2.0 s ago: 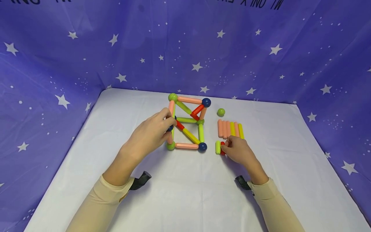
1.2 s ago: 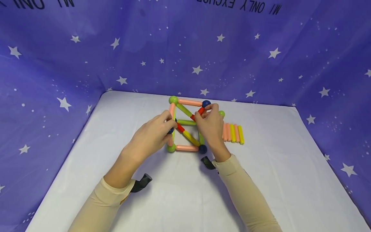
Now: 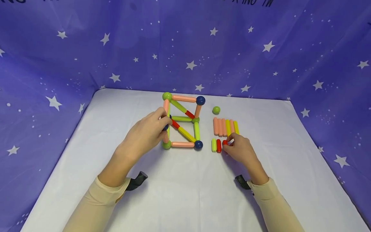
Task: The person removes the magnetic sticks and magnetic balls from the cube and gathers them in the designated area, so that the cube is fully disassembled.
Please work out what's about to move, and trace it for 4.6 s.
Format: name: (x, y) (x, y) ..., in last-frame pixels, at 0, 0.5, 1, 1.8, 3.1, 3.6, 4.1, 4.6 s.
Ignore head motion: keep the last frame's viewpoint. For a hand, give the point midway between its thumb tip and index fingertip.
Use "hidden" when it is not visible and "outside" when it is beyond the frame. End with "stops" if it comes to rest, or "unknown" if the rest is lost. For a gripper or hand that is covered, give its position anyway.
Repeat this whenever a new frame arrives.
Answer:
dark blue magnetic ball: (201, 101) (201, 101) (201, 101) (200, 100) (223, 101) (225, 111) stops
right hand: (225, 144) (225, 142) (206, 109) (195, 99) (221, 99) (224, 108) (224, 108) (212, 105)

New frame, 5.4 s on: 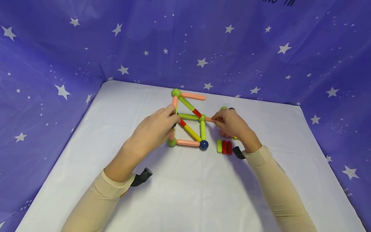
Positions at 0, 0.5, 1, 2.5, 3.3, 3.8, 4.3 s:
long pink magnetic stick: (212, 120) (219, 118) (253, 126) (249, 133) stops
long pink magnetic stick: (193, 96) (193, 96) (193, 96) (193, 95) (197, 123) (245, 125) (254, 132)
right hand: (212, 122) (224, 119) (256, 129) (196, 98) (197, 125) (246, 127) (255, 135)

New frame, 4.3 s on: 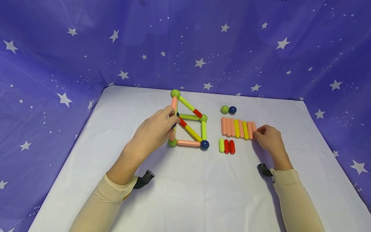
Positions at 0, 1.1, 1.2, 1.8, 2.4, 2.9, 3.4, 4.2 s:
long lime green magnetic stick: (186, 104) (186, 104) (186, 104) (183, 101) (195, 104) (244, 117) (258, 130) (257, 129)
right hand: (257, 133) (228, 114) (216, 111) (179, 100) (193, 99) (242, 109) (259, 124) (226, 111)

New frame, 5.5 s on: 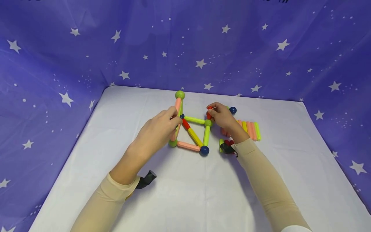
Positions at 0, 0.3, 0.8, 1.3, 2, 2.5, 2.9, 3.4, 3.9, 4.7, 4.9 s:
magnetic stick-and-ball cube structure: (188, 128) (188, 127) (188, 127) (188, 128) (190, 129) (189, 129) (189, 129) (189, 129) (187, 124) (169, 124) (169, 127)
short red magnetic stick: (209, 113) (211, 114) (209, 113) (215, 112) (238, 146) stops
dark blue magnetic ball: hidden hidden hidden hidden (178, 130) (177, 130) (177, 129) (176, 127) (172, 127) (176, 126) (182, 121)
long pink magnetic stick: (178, 105) (178, 105) (178, 105) (178, 106) (178, 107) (177, 107) (178, 107) (178, 109) (177, 111) (164, 113) (163, 116)
left hand: (175, 126) (176, 127) (176, 128) (177, 128) (178, 130) (177, 130) (178, 130) (176, 120) (174, 94) (151, 100) (146, 110)
right hand: (207, 109) (210, 109) (206, 111) (211, 110) (236, 141) (234, 143) (230, 138) (196, 143) (168, 129) (174, 126) (182, 122)

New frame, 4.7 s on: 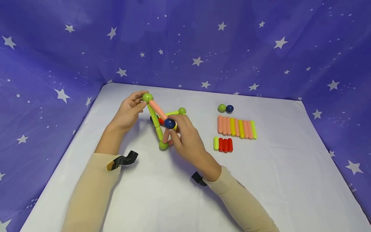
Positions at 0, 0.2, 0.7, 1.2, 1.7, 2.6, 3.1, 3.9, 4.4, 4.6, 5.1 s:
magnetic stick-and-ball cube structure: (163, 122) (163, 124) (172, 133) (174, 133) (173, 133) (174, 133) (173, 132) (172, 132) (171, 132) stops
dark blue magnetic ball: (170, 123) (176, 119) (193, 131) (195, 128) (199, 124) (239, 107) (239, 109) stops
long pink magnetic stick: (158, 110) (158, 113) (173, 129) (175, 126) (175, 126) (175, 128) (174, 127) (172, 126) (172, 127) (172, 127) (169, 131)
long pink magnetic stick: (166, 136) (174, 133) (190, 141) (192, 140) (193, 138) (193, 138) (192, 137) (191, 137) (192, 137) (192, 138) hidden
left hand: (146, 98) (141, 107) (154, 129) (159, 128) stops
right hand: (168, 124) (176, 119) (186, 134) (185, 129) (190, 125) (237, 105) (240, 108) (241, 107) (225, 109) (202, 114) (172, 132)

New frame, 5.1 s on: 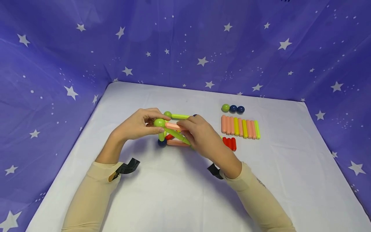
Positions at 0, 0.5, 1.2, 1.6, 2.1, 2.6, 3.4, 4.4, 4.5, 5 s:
long pink magnetic stick: (177, 128) (182, 145) (250, 122) (265, 126) (262, 128) stops
long pink magnetic stick: hidden hidden (198, 135) (198, 135) (199, 135) (199, 134) (209, 150) (267, 127) (268, 128) (264, 128)
right hand: (178, 130) (184, 147) (251, 124) (266, 127) (264, 127) (207, 125) (208, 152) (269, 128) (270, 129) (266, 124)

